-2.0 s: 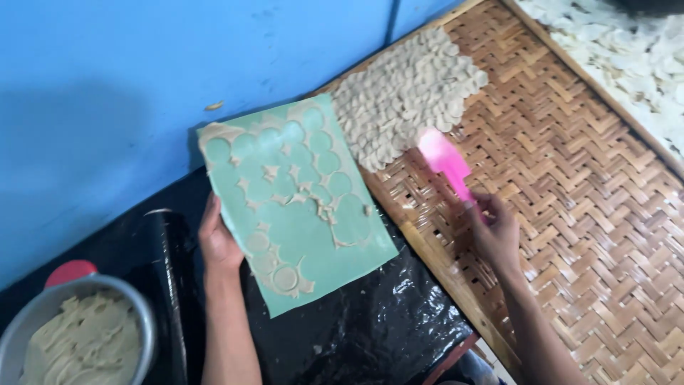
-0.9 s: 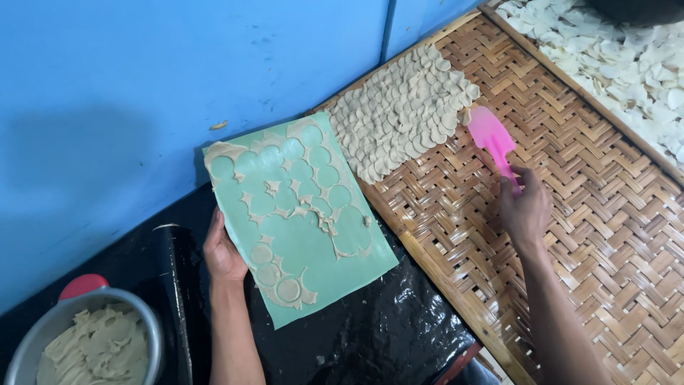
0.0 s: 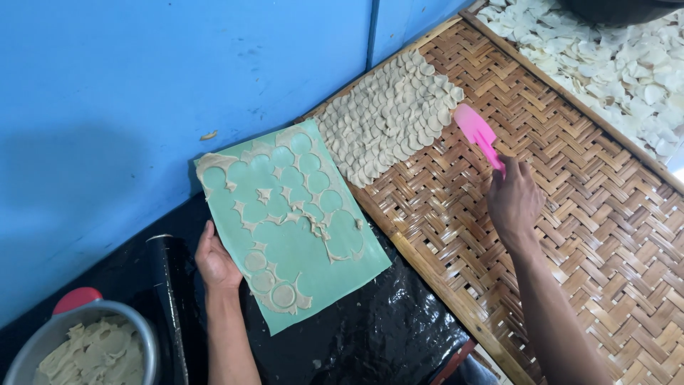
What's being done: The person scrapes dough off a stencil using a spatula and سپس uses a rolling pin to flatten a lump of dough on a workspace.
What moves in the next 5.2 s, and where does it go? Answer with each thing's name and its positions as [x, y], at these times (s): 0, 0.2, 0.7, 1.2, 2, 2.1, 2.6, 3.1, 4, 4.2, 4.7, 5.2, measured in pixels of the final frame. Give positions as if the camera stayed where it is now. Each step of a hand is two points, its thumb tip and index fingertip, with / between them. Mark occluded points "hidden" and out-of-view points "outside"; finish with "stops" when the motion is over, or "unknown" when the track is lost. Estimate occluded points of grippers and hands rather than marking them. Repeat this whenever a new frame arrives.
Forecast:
green plastic sheet: [290, 224] [292, 224] [296, 230] [305, 198] [290, 191] [290, 191] [295, 191] [297, 200] [303, 200] [302, 201] [300, 197] [296, 196]
pink spatula: [482, 137] [479, 153] [424, 206] [341, 243] [340, 259] [340, 260] [348, 256] [389, 207] [487, 127] [484, 125] [329, 249] [325, 251]
lump of dough scraps: [316, 227] [319, 226] [325, 229] [323, 199] [311, 198] [312, 198] [316, 198] [327, 200] [333, 202] [330, 203] [319, 201] [317, 201]
thin dough round: [283, 295] [286, 297] [302, 304] [308, 270] [300, 269] [298, 268] [298, 265] [351, 190] [461, 101] [453, 98] hidden hidden
thin dough round: [262, 280] [264, 283] [277, 292] [284, 257] [277, 257] [277, 256] [280, 254] [284, 260] [281, 262] [281, 263] [282, 258] [282, 256]
thin dough round: [255, 261] [258, 262] [267, 272] [270, 238] [261, 239] [261, 238] [264, 236] [270, 242] [273, 240] [271, 242] [267, 240] [266, 239]
left hand: [208, 225]/[228, 206] [223, 221]/[230, 215] [232, 253]/[242, 237] [230, 221]/[249, 202] [224, 222]/[239, 204] [224, 222]/[239, 203] [229, 221]/[242, 201] [234, 224]/[244, 203] [235, 223]/[245, 202] [234, 223]/[243, 203] stops
right hand: [496, 172]/[502, 160] [498, 192]/[502, 181] [442, 249]/[449, 231] [379, 275]/[376, 257] [381, 283]/[377, 262] [380, 281]/[376, 261] [385, 272]/[386, 259] [425, 238]/[421, 232] [500, 159]/[505, 148] [502, 165]/[505, 151] [369, 272]/[365, 254] [366, 276]/[360, 257]

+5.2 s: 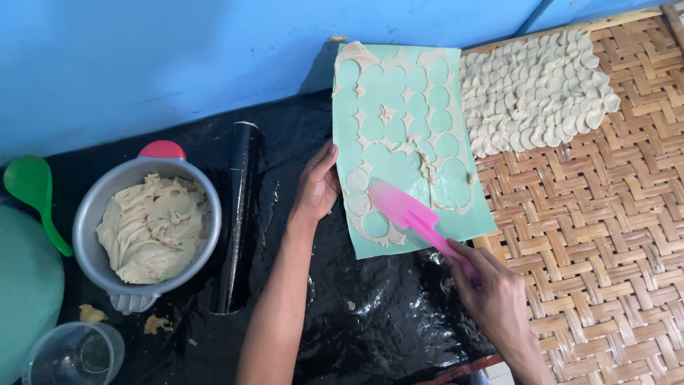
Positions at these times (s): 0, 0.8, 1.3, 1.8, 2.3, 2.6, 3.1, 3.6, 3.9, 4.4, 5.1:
pink spatula: [417, 218] [418, 217] [633, 167] [653, 160] [522, 171] [422, 204] [420, 206] [410, 205] [437, 200] [413, 214] [455, 201]
thin dough round: [359, 202] [378, 193] [621, 126] [621, 130] hidden hidden hidden hidden hidden hidden hidden
right hand: [449, 261]/[451, 240] [456, 256]/[448, 242] [626, 219]/[630, 210] [651, 200]/[659, 196] [538, 222]/[547, 207] [448, 244]/[450, 227] [447, 244]/[448, 228] [447, 248]/[442, 234] [469, 245]/[466, 232] [446, 252]/[448, 236] [483, 251]/[486, 235]

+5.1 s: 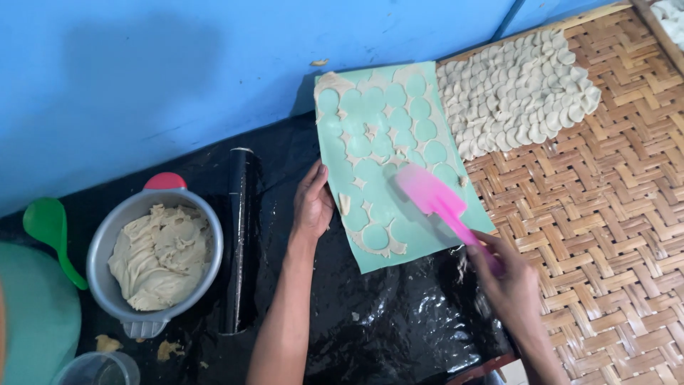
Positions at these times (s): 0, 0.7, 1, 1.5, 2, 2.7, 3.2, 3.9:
green plastic sheet: [394, 166] [351, 211] [351, 211] [343, 214] [343, 214] [346, 213] [353, 217] [351, 219]
pink spatula: [444, 204] [481, 231] [477, 263] [481, 249] [443, 238] [452, 246] [432, 200] [409, 193]
lump of dough scraps: [404, 164] [372, 219] [372, 219] [375, 221] [372, 223] [372, 227] [376, 227] [354, 204]
thin dough round: [344, 203] [294, 245] [294, 245] [303, 264] [297, 262] [294, 256] [300, 256] [293, 254]
left hand: [323, 167]/[334, 151] [274, 221]/[260, 202] [294, 322]/[299, 328] [313, 314]/[309, 308] [330, 324]/[311, 300] [320, 324]/[299, 295] [321, 326]/[299, 294] [309, 323]/[290, 292]
right hand: [475, 252]/[477, 236] [515, 274]/[520, 254] [524, 296]/[524, 280] [527, 292]/[529, 274] [474, 282]/[468, 255] [482, 290]/[481, 262] [458, 229]/[458, 214] [448, 231]/[438, 206]

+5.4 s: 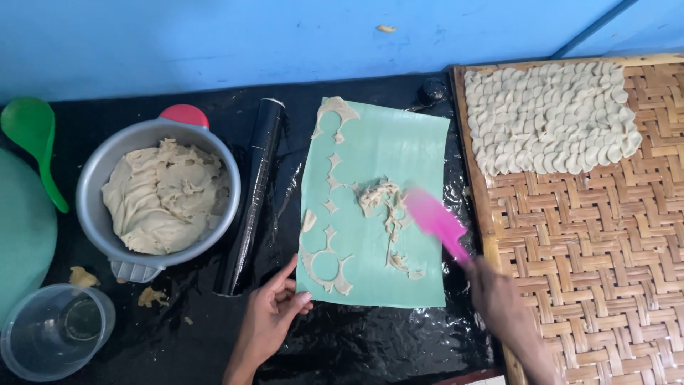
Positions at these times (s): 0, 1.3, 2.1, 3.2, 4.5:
green plastic sheet: [375, 202] [375, 207] [388, 200] stops
pink spatula: [444, 226] [372, 185] [407, 212] [442, 243] [411, 249]
lump of dough scraps: [383, 200] [371, 205] [355, 238] [378, 266] [367, 240]
thin dough round: [308, 221] [309, 222] [318, 207] hidden hidden
left hand: [306, 295]/[295, 256] [306, 296]/[297, 258] [307, 277]/[301, 251] [303, 270]/[298, 257] [306, 267]/[303, 252]
right hand: [477, 265]/[479, 270] [413, 195]/[419, 192] [448, 245]/[454, 249] [495, 266]/[499, 258] [444, 272]/[446, 266]

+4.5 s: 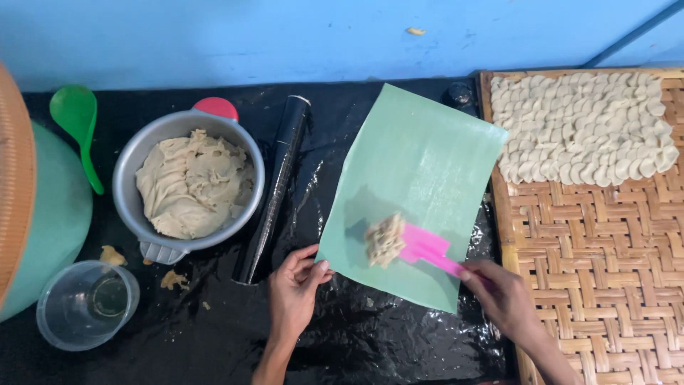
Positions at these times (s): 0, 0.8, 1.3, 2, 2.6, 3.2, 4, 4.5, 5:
green plastic sheet: [409, 196] [407, 194] [400, 211] [372, 199] stops
pink spatula: [430, 250] [447, 263] [450, 247] [490, 196] [497, 189] stops
black rolling pin: [274, 189] [274, 189] [274, 189] [274, 189] [288, 205] [361, 261] [367, 215] [362, 276] [365, 234]
lump of dough scraps: [385, 240] [385, 247] [386, 265] [375, 253] stops
left hand: [325, 261]/[322, 247] [325, 262]/[321, 248] [324, 291]/[319, 283] [295, 271]/[271, 252] [306, 241]/[279, 229] [328, 282]/[340, 246] [357, 227]/[341, 192] [357, 295]/[352, 259] [363, 215]/[337, 181]
right hand: [462, 275]/[464, 269] [483, 304]/[482, 289] [481, 295]/[486, 296] [518, 254]/[523, 245] [430, 312]/[411, 282] [419, 252]/[419, 221] [420, 163]/[419, 160] [409, 263]/[408, 232] [404, 186]/[411, 162]

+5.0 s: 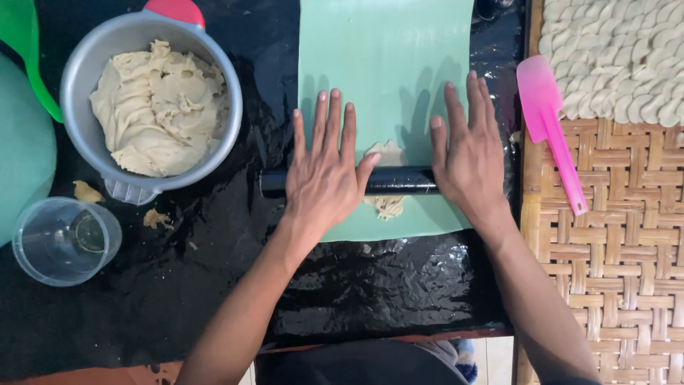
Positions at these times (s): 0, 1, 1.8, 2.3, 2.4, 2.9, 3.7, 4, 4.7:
black rolling pin: [376, 181] [379, 188] [381, 188] [381, 208] [376, 193] [382, 239] [388, 236] [389, 230] [393, 187]
left hand: [376, 158]/[347, 108] [351, 206]/[361, 171] [379, 192]/[354, 142] [352, 224]/[352, 194] [350, 222]/[348, 185] [348, 260]/[368, 226] [361, 253]/[364, 218] [350, 247]/[364, 215] [385, 148]/[357, 97]
right hand: [435, 124]/[450, 88] [418, 202]/[433, 154] [429, 175]/[449, 130] [432, 251]/[435, 226] [438, 248]/[430, 225] [424, 245]/[432, 210] [423, 255]/[442, 212] [429, 249]/[441, 206] [438, 137]/[464, 90]

